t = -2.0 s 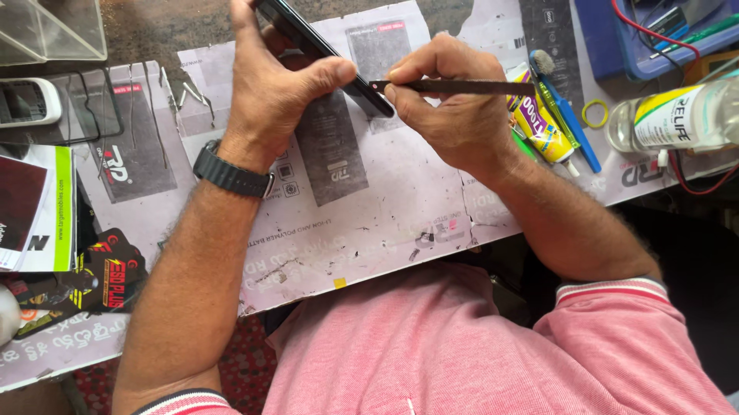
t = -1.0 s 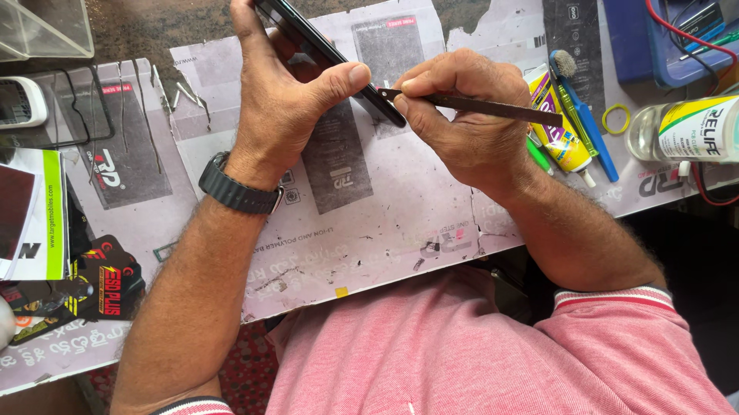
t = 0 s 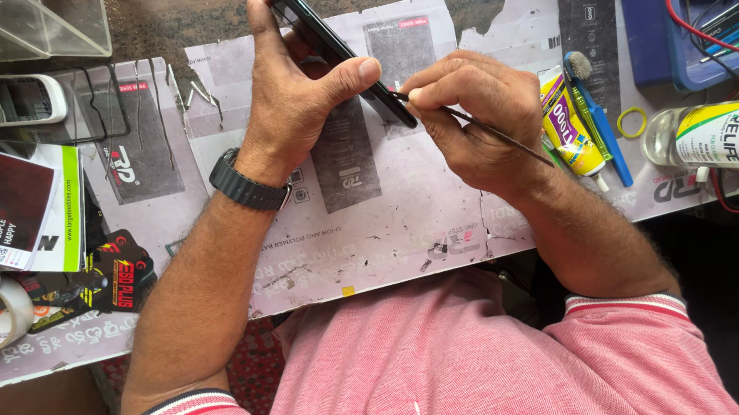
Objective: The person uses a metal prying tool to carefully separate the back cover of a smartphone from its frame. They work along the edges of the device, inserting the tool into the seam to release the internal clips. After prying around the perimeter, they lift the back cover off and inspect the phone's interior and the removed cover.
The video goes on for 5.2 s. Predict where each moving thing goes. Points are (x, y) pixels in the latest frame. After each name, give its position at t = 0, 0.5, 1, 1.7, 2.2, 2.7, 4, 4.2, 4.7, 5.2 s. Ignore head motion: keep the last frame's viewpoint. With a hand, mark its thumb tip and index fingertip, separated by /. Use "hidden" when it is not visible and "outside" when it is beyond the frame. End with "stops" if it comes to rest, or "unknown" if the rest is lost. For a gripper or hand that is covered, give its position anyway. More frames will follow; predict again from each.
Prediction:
teal smartphone: (341, 55) (339, 53) (333, 64) (336, 68) (327, 58) (329, 57) (332, 66) (331, 67) (333, 67) (324, 69)
flat metal prying tool: (473, 123) (489, 107) (487, 133) (494, 143) (498, 131) (489, 139) (496, 136) (491, 144) (474, 148) (457, 154)
left hand: (370, 74)/outside (369, 71)/outside (366, 79)/outside (367, 82)/outside (362, 77)/outside (363, 74)/outside (362, 82)/outside (362, 83)/outside (362, 84)/(300, 10) (354, 88)/(294, 9)
right hand: (404, 103)/(422, 103) (410, 103)/(431, 99) (412, 109)/(426, 109) (420, 124)/(429, 119) (428, 121)/(437, 114) (420, 121)/(436, 118) (419, 125)/(437, 118) (417, 126)/(436, 119) (412, 121)/(426, 121) (400, 123)/(414, 130)

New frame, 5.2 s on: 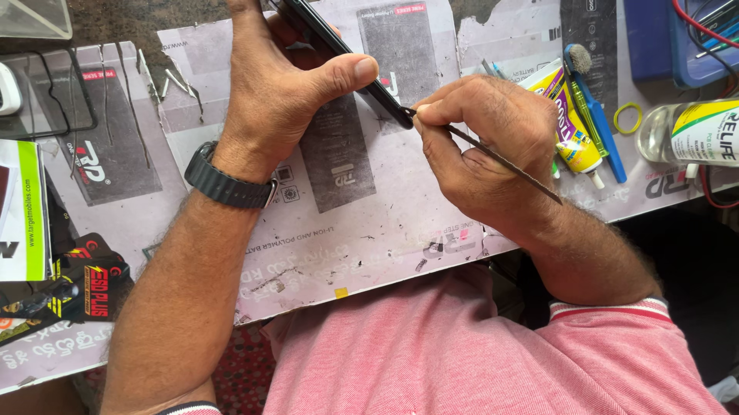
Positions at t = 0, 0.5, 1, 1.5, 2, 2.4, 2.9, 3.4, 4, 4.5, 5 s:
teal smartphone: (335, 48) (338, 49) (337, 52) (339, 53) (341, 52) (342, 52) (337, 54) (329, 46) (323, 45) (329, 56) (362, 68)
flat metal prying tool: (486, 152) (477, 155) (475, 153) (503, 66) (493, 36) stops
left hand: (369, 72)/outside (367, 74)/outside (368, 76)/outside (360, 68)/(318, 11) (357, 65)/(318, 3) (361, 64)/outside (361, 65)/(315, 8) (366, 67)/outside (360, 61)/outside (354, 125)/outside (316, 110)/outside
right hand: (418, 113)/(434, 121) (418, 115)/(430, 125) (420, 119)/(431, 127) (475, 108)/(495, 85) (393, 138)/(391, 92) (395, 134)/(402, 108) (402, 137)/(403, 111) (397, 139)/(403, 120) (391, 136)/(405, 127) (379, 175)/(403, 27) (396, 155)/(405, 29)

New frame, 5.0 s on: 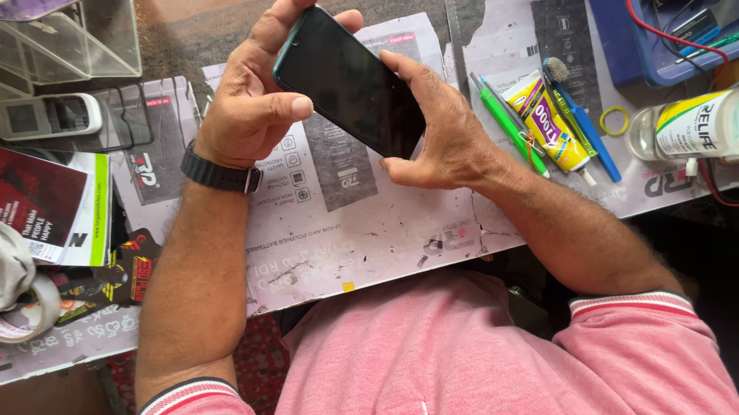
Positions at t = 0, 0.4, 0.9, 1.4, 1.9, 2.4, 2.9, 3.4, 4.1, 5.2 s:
teal smartphone: (351, 84) (341, 90) (342, 107) (342, 99) (352, 109) (356, 111) (354, 111) (371, 96) (360, 105) (366, 104)
left hand: (310, 112)/outside (296, 128)/(306, 3) (295, 145)/(310, 16) (301, 143)/(313, 12) (313, 145)/(316, 37) (323, 135)/(311, 48) (320, 130)/(310, 46) (293, 47)/(329, 51) (290, 51)/(322, 60) (312, 68)/(322, 55)
right hand: (389, 158)/(386, 53) (382, 178)/(374, 68) (391, 134)/(373, 100) (374, 187)/(376, 63) (389, 176)/(372, 70) (399, 179)/(369, 75) (397, 177)/(365, 78) (420, 102)/(368, 109) (400, 132)/(370, 102) (401, 136)/(371, 103)

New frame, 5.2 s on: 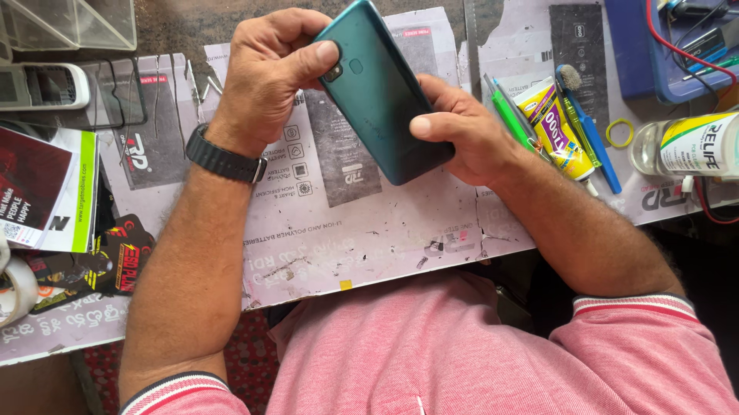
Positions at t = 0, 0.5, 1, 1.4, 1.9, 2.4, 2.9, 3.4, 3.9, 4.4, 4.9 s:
teal smartphone: (381, 92) (389, 99) (385, 117) (405, 136) (392, 138) (389, 126) (387, 128) (388, 130) (398, 66) (395, 58) (461, 77)
left hand: (329, 50)/(339, 38) (359, 91)/(330, 43) (385, 162)/(360, 67) (419, 182)/(386, 99) (406, 173)/(375, 109) (399, 156)/(350, 98) (392, 156)/(342, 96) (390, 160)/(338, 100) (364, 95)/(371, 23) (339, 67)/(339, 41) (444, 156)/(442, 124)
right hand: (417, 128)/(383, 92) (426, 169)/(377, 82) (402, 201)/(384, 82) (399, 183)/(394, 91) (400, 188)/(375, 94) (408, 199)/(374, 101) (409, 200)/(372, 106) (410, 199)/(373, 110) (387, 156)/(422, 26) (435, 102)/(431, 69) (493, 27)/(423, 51)

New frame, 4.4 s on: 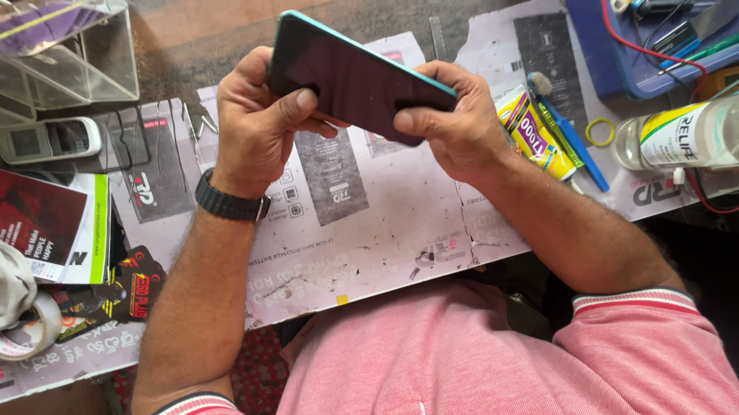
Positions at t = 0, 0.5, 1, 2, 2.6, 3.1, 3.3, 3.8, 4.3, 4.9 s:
teal smartphone: (360, 81) (423, 92) (381, 167) (359, 158) (362, 159) (366, 164) (369, 167) (372, 171) (350, 145) (342, 113)
left hand: (308, 94)/(307, 70) (414, 165)/(406, 136) (352, 153)/(321, 121) (335, 157)/(311, 156) (338, 160)/(315, 161) (339, 160)/(314, 161) (348, 163)/(314, 157) (347, 154)/(315, 142) (302, 144)/(302, 149) (294, 126)/(276, 111)
right hand: (401, 116)/(398, 86) (449, 45)/(389, 71) (381, 169)/(327, 123) (369, 206)/(322, 128) (369, 205)/(323, 130) (366, 202)/(324, 138) (366, 198)/(325, 149) (352, 155)/(320, 147) (375, 155)/(346, 111) (392, 118)/(370, 104)

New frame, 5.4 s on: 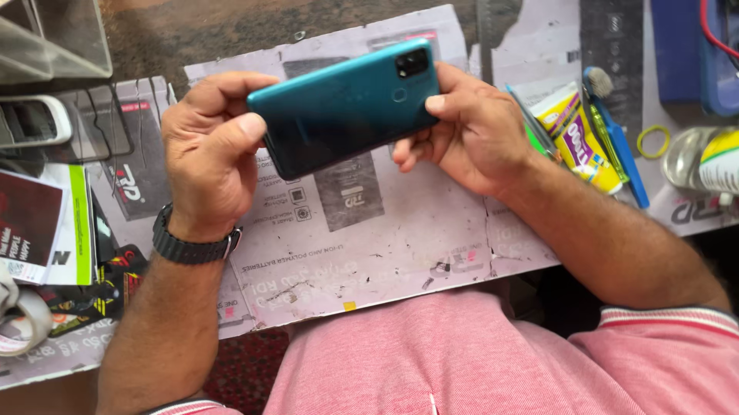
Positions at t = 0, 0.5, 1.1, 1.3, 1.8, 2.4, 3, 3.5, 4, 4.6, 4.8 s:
teal smartphone: (344, 108) (341, 111) (337, 111) (337, 110) (343, 112) (338, 134) (339, 136) stops
left hand: (253, 121)/(267, 87) (255, 129)/(256, 100) (251, 118)/(256, 99) (253, 117)/(258, 97) (326, 175)/(291, 78) (308, 189)/(309, 115) (309, 184)/(318, 133) (308, 181)/(319, 139) stops
right hand: (436, 95)/(400, 79) (422, 95)/(397, 84) (441, 89)/(387, 91) (440, 90)/(386, 87) (426, 90)/(387, 53) (428, 85)/(386, 79) (426, 87)/(388, 91) (426, 87)/(387, 92) (431, 88)/(389, 98) stops

